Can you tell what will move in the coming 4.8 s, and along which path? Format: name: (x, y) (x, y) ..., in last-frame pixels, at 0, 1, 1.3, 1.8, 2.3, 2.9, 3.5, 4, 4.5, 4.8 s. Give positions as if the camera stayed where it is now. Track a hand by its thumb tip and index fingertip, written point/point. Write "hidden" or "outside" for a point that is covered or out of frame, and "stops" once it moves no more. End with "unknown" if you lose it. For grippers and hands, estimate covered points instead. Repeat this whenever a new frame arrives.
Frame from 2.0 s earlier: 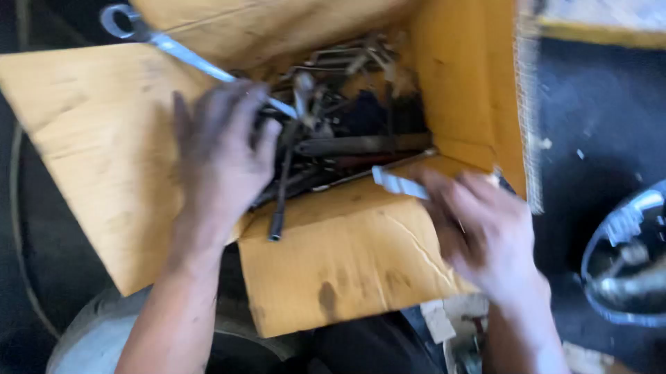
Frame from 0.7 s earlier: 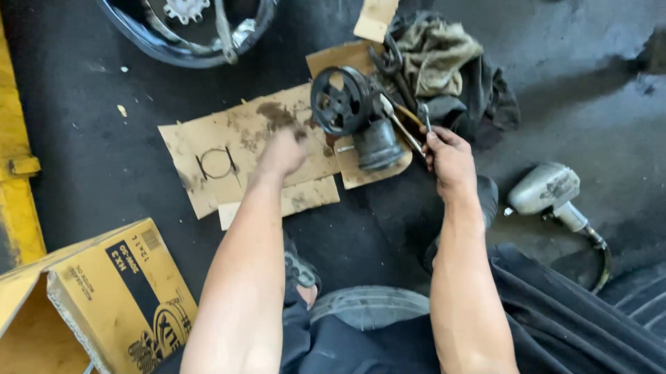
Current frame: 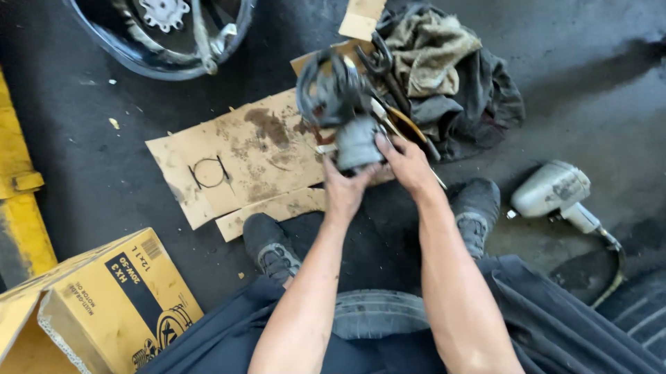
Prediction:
power steering pump with pulley and reservoir: (343, 112) (311, 113) (295, 121) (301, 115) (301, 112) (312, 105) (310, 101) (310, 98) (303, 126) (301, 126)
small open-end wrench: (387, 135) (384, 141) (374, 148) (341, 158) (312, 155) (332, 136) (338, 121) (337, 116) (329, 124) (328, 132)
left hand: (382, 160)/(333, 151) (323, 99)/(273, 84) (298, 101)/(251, 100) (289, 76)/(269, 76) (281, 75)/(262, 74) (334, 106)/(290, 66) (326, 92)/(279, 67) (324, 112)/(300, 59) (302, 114)/(268, 91) (301, 116)/(268, 94)
right hand: (375, 139)/(379, 142) (397, 127)/(364, 144) (387, 132)/(356, 148) (344, 157)/(335, 164) (315, 155)/(308, 158) (337, 148)/(324, 159) (342, 133)/(339, 144) (348, 130)/(348, 133) (336, 132)/(347, 140) (337, 138)/(352, 142)

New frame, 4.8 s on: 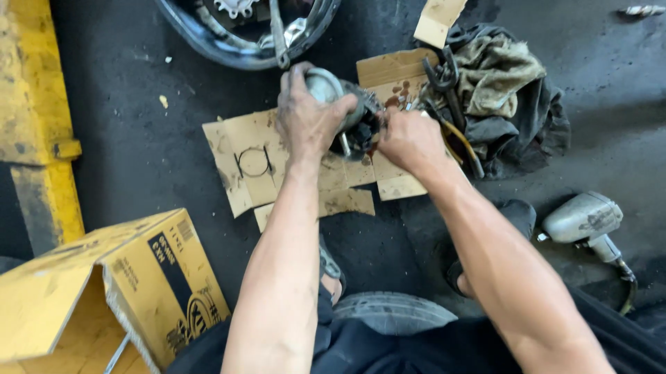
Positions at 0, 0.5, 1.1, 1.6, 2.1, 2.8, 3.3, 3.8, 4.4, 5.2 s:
power steering pump with pulley and reservoir: (348, 110) (350, 116) (357, 121) (353, 121) (353, 122) (346, 128) (340, 130) (343, 126) stops
small open-end wrench: (379, 121) (376, 107) (410, 83) (383, 117) (385, 120) (379, 116) (380, 101) (380, 90) stops
chrome ratchet handle: (457, 163) (457, 163) (457, 163) (457, 163) (457, 163) hidden hidden (441, 147) (438, 154) (438, 154)
left hand: (351, 99)/(313, 69) (342, 132)/(341, 77) (346, 143)/(353, 98) (332, 141)/(342, 101) (334, 144)/(342, 103) (338, 159)/(344, 108) (342, 149)/(345, 102) (339, 135)/(338, 99) (343, 133)/(341, 95) (346, 127)/(346, 104)
right hand: (381, 125)/(395, 130) (382, 116)/(391, 119) (416, 83)/(420, 102) (392, 136)/(381, 111) (397, 137)/(382, 117) (391, 133)/(370, 109) (389, 105)/(388, 78) (452, 180)/(464, 177) (464, 127)/(470, 125) (447, 122)/(461, 104)

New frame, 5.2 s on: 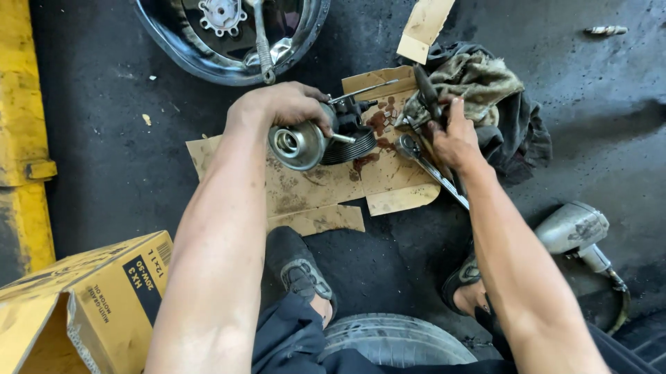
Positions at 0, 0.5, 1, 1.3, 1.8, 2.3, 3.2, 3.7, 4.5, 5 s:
power steering pump with pulley and reservoir: (325, 131) (323, 128) (326, 131) (328, 133) (334, 136) (336, 137) (338, 136) (339, 136) (344, 133) (325, 127)
small open-end wrench: (362, 91) (362, 91) (362, 91) (363, 98) (368, 100) (370, 113) (373, 108) (374, 107) (370, 95) (348, 85)
dark forked ball joint separator: (432, 102) (384, 84) (405, 99) (406, 67) (392, 53) (402, 75) (403, 66) (399, 64) (413, 51) (392, 77)
left hand: (326, 134)/(325, 110) (323, 126)/(321, 95) (326, 133)/(327, 111) (327, 144)/(329, 114) (329, 152)/(332, 110) (331, 155)/(337, 109) (338, 148)/(339, 122) (339, 148)/(346, 108) (344, 144)/(328, 132) (320, 128)/(320, 121)
right hand: (428, 125)/(440, 106) (391, 131)/(404, 100) (382, 114)/(407, 109) (380, 90)/(393, 92) (389, 101)/(397, 100) (389, 122)/(396, 118) (395, 110)/(398, 110) (395, 106)/(399, 103) (387, 94)/(401, 77) (401, 119)/(402, 113)

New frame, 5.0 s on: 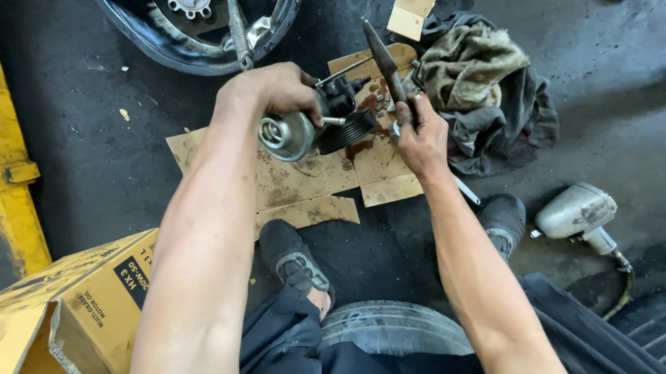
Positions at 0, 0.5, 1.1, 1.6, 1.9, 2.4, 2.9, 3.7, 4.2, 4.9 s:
power steering pump with pulley and reservoir: (321, 118) (318, 124) (318, 125) (322, 128) (337, 132) (340, 143) (343, 143) (347, 143) (346, 149) (337, 121)
small open-end wrench: (346, 70) (346, 70) (346, 70) (346, 70) (366, 100) (366, 121) (364, 131) (369, 143) (371, 146) (385, 156)
dark forked ball joint separator: (391, 75) (391, 75) (382, 91) (442, 71) (454, 97) stops
left hand: (316, 121)/(315, 112) (316, 123)/(320, 117) (313, 129)/(316, 106) (312, 143)/(317, 111) (316, 152)/(335, 104) (311, 162)/(308, 124) (344, 172)/(318, 126) (346, 159)/(322, 128) (327, 132)/(339, 119) (325, 141)/(333, 90)
right hand: (402, 109)/(403, 101) (401, 124)/(401, 102) (395, 125)/(398, 116) (440, 107)/(453, 108) (396, 98)/(385, 75) (383, 106)/(395, 105) (391, 123)/(403, 117) (394, 143)/(399, 121) (376, 122)/(387, 120) (388, 158)/(379, 164)

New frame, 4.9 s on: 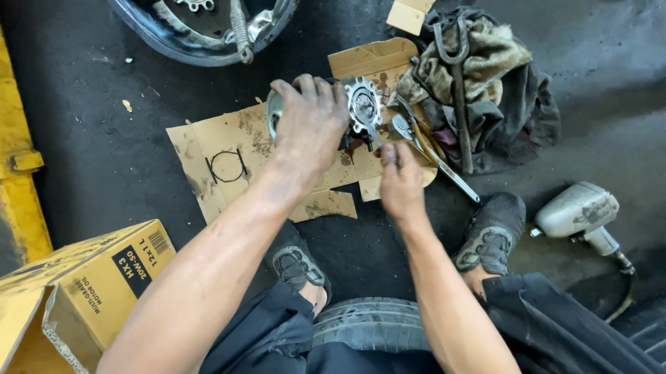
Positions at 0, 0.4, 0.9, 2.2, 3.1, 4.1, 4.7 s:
power steering pump with pulley and reservoir: (335, 112) (341, 104) (330, 104) (313, 110) (316, 109) (311, 96) (305, 100)
small open-end wrench: (379, 145) (373, 134) (371, 110) (357, 85) (347, 76) (329, 55) (329, 55)
dark forked ball joint separator: (459, 89) (459, 89) (459, 89) (459, 89) (459, 89) (462, 80) (361, 55)
left hand: (323, 133)/(331, 80) (332, 79)/(339, 62) (314, 136)/(321, 72) (319, 113)/(312, 82) (295, 118)/(285, 84) (301, 112)/(293, 96) (301, 110)/(296, 97)
right hand: (387, 149)/(378, 156) (368, 133)/(362, 136) (372, 116)/(369, 116) (352, 98)/(354, 90) (354, 93)/(346, 85) (465, 124)/(479, 110) (377, 103)/(383, 89)

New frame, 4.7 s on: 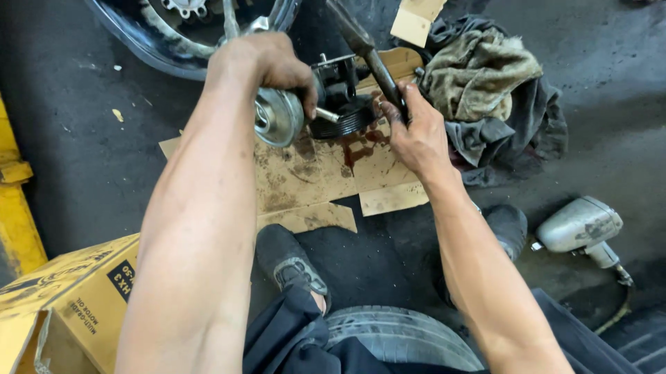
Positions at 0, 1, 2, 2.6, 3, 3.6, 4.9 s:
power steering pump with pulley and reservoir: (310, 104) (317, 111) (324, 114) (338, 131) (344, 132) (328, 134) (350, 120)
small open-end wrench: (335, 61) (335, 61) (335, 61) (369, 122) (380, 119) (362, 117) hidden
dark forked ball joint separator: (375, 60) (408, 85) (447, 82) (462, 90) stops
left hand: (306, 115)/(301, 99) (302, 117)/(307, 112) (298, 132)/(303, 87) (308, 126)/(321, 93) (307, 133)/(323, 100) (282, 141)/(334, 111) (383, 108)/(327, 77)
right hand: (386, 107)/(392, 92) (441, 117)/(441, 107) (465, 114)/(465, 100) (379, 127)/(387, 111) (393, 120)/(394, 113) (374, 107)/(379, 97) (402, 131)/(397, 134)

